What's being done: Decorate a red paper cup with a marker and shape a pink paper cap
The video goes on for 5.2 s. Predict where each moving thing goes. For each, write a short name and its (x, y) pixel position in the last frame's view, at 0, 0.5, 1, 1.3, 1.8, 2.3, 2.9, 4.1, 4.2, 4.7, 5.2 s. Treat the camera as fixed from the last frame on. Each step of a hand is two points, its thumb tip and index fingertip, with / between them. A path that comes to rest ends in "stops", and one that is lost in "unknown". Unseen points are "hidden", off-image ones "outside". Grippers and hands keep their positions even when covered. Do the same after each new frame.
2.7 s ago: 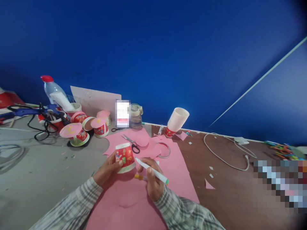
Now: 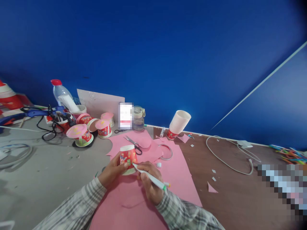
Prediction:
right hand: (143, 173)/(137, 169) (144, 168)/(139, 163) (144, 170)/(139, 167) (147, 172)/(141, 166) (145, 169)/(142, 161) (144, 170)/(141, 163) (140, 175)/(138, 165) (150, 174)/(139, 170) (149, 174)/(139, 172) (147, 176)/(136, 175) (146, 171)/(138, 172)

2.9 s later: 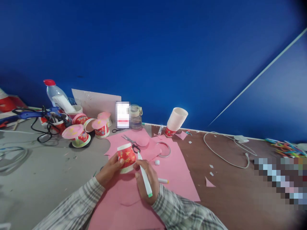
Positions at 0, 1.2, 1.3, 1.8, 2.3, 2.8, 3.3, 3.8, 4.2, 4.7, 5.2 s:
white marker with green end: (145, 176) (150, 175) (150, 175) (148, 177) (149, 174) (149, 174) (149, 173) (150, 173) stops
right hand: (138, 174)/(135, 164) (147, 172)/(136, 169) (146, 172)/(136, 171) (144, 174)/(134, 173) (144, 170)/(136, 171) (144, 170)/(135, 171) (144, 169)/(136, 172) (145, 167)/(137, 170) stops

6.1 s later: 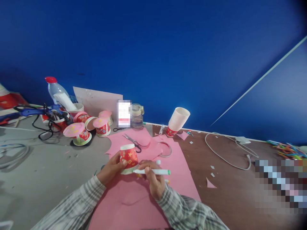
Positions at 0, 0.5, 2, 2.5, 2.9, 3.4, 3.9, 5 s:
left hand: (128, 162)/(132, 152) (127, 161)/(131, 152) (125, 159)/(130, 149) (125, 159)/(130, 149) (126, 159)/(131, 149) (126, 159)/(131, 149) (124, 158)/(129, 149) (124, 155)/(131, 149)
right hand: (146, 167)/(139, 170) (151, 164)/(143, 163) (144, 169)/(140, 170) (147, 166)/(142, 167) (145, 168)/(140, 168) (144, 168)/(140, 169) (146, 166)/(142, 165) (148, 167)/(142, 165)

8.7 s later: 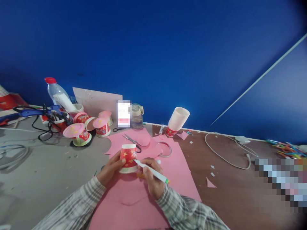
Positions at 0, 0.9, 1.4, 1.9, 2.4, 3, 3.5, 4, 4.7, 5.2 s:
white marker with green end: (152, 171) (151, 171) (152, 173) (150, 176) stops
right hand: (145, 166)/(140, 164) (144, 167)/(140, 165) (146, 168)/(141, 167) (142, 172)/(138, 168) (142, 173)/(138, 169) (143, 173)/(138, 173) (142, 173)/(137, 172) (142, 172)/(137, 171) (142, 173)/(137, 173) (143, 171)/(138, 169)

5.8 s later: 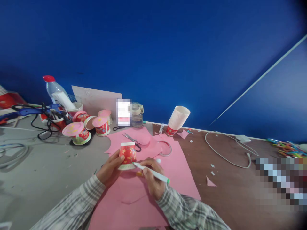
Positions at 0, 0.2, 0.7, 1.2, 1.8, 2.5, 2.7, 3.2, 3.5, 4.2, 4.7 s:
right hand: (144, 168)/(140, 167) (143, 168)/(140, 167) (143, 168)/(139, 166) (144, 167)/(140, 166) (143, 170)/(139, 169) (144, 169)/(140, 168) (144, 168)/(141, 166) (143, 168)/(139, 167) (144, 169)/(140, 169) (146, 166)/(141, 164) (147, 167)/(142, 158)

